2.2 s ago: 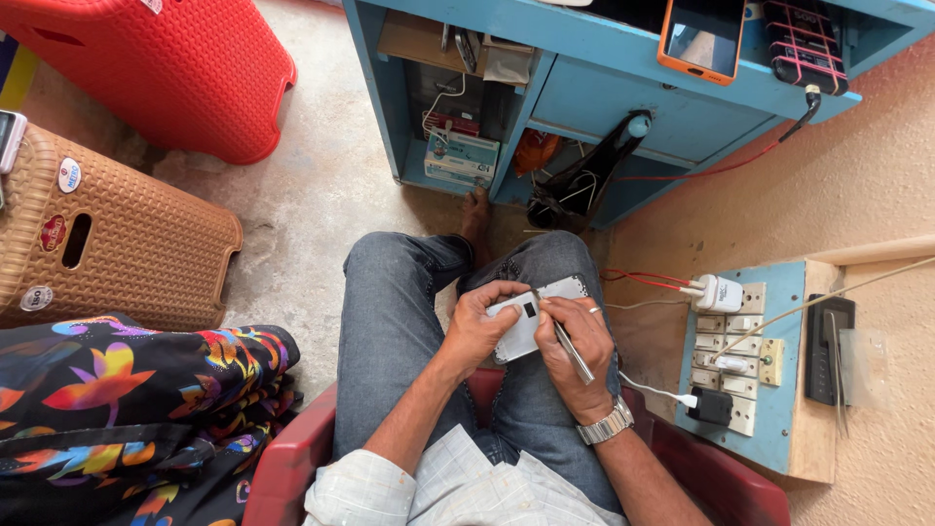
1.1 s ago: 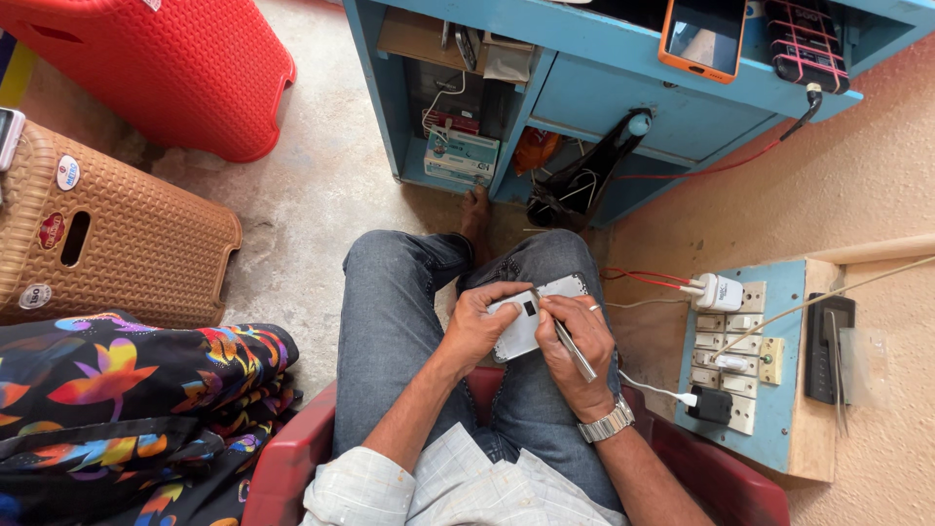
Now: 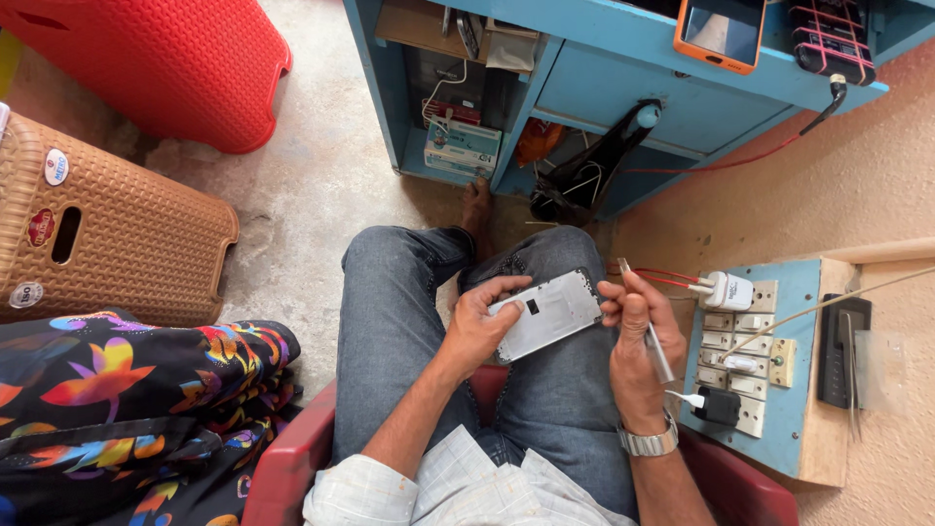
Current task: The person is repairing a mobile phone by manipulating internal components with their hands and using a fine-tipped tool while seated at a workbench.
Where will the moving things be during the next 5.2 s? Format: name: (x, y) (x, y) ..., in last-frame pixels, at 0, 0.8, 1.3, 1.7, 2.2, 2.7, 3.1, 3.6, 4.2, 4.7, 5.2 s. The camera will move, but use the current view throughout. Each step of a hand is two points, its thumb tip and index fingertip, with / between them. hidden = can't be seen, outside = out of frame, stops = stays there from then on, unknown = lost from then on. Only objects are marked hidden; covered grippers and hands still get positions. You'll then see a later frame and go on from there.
slim metal cutter: (647, 323) (575, 309) (573, 310) (580, 313) (574, 313) (575, 317) (582, 316) (576, 318) (585, 323) (604, 341) (589, 273)
left hand: (516, 308)/(529, 285) (527, 312)/(531, 290) (530, 312)/(531, 280) (528, 318)/(538, 286) (539, 322)/(544, 288) (536, 321)/(543, 287) (537, 323)/(544, 288) (539, 322)/(544, 288) (532, 321)/(540, 287) (535, 310)/(534, 284) (534, 311)/(537, 291)
right hand: (630, 298)/(624, 275) (545, 302)/(563, 286) (548, 292)/(561, 284) (557, 296)/(566, 283) (553, 298)/(567, 293) (553, 306)/(566, 297) (555, 300)/(575, 296) (554, 305)/(571, 297) (562, 312)/(573, 302) (577, 328)/(590, 317) (564, 254)/(572, 248)

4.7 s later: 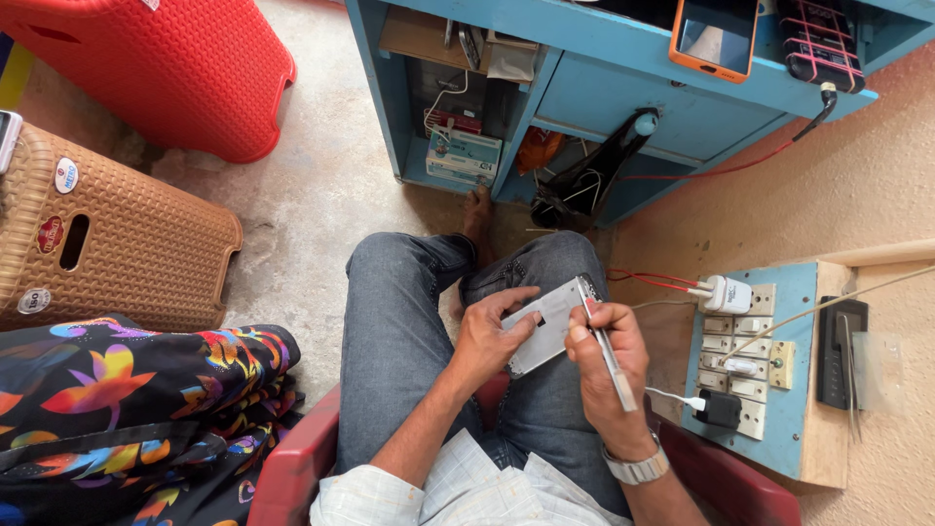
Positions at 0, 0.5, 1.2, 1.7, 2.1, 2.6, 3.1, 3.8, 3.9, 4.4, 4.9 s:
slim metal cutter: (605, 346) (589, 280) (585, 346) (576, 350) (572, 349) (571, 351) (572, 352) (570, 352) (570, 352) (583, 345) (585, 342)
left hand: (537, 316)/(535, 290) (535, 317)/(538, 298) (533, 316)/(537, 299) (531, 316)/(535, 301) (530, 318)/(536, 300) (529, 317)/(535, 301) (528, 316)/(535, 301) (529, 317)/(535, 301) (529, 317)/(534, 301) (530, 316)/(531, 294) (528, 311)/(524, 311)
right hand: (578, 333)/(591, 322) (564, 260)/(572, 254) (561, 330)/(566, 314) (551, 334)/(553, 316) (547, 335)/(550, 318) (547, 333)/(548, 317) (548, 333)/(550, 318) (547, 335)/(549, 320) (547, 334)/(548, 319) (563, 325)/(569, 309) (563, 320)/(570, 306)

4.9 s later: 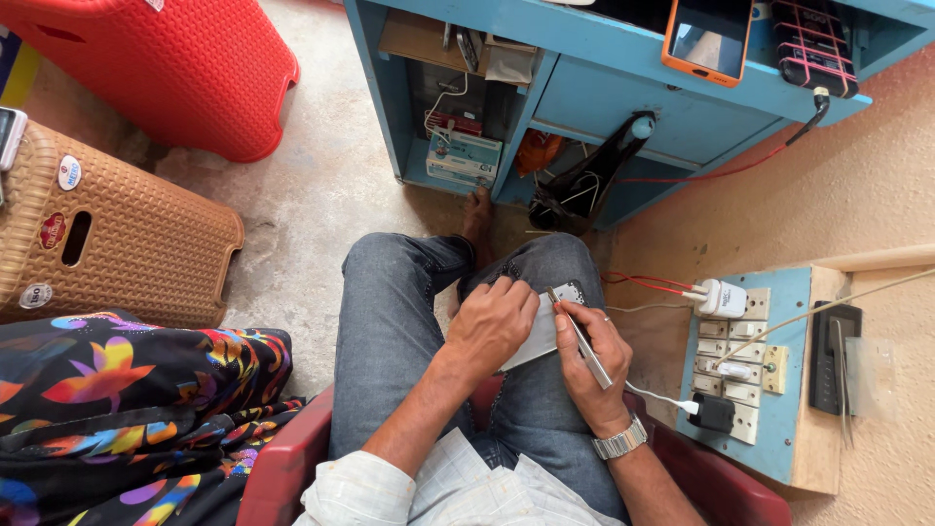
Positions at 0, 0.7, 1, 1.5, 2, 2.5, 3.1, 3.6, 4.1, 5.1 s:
left hand: (525, 309)/(521, 309) (523, 308)/(522, 303) (474, 278)/(472, 282) (529, 316)/(527, 293) (525, 314)/(529, 298) stops
right hand: (559, 318)/(566, 304) (538, 323)/(553, 289) (546, 319)/(558, 287) (560, 319)/(561, 295) (544, 327)/(544, 315) (543, 326)/(543, 314) (542, 328)/(542, 317) (547, 327)/(546, 317) stops

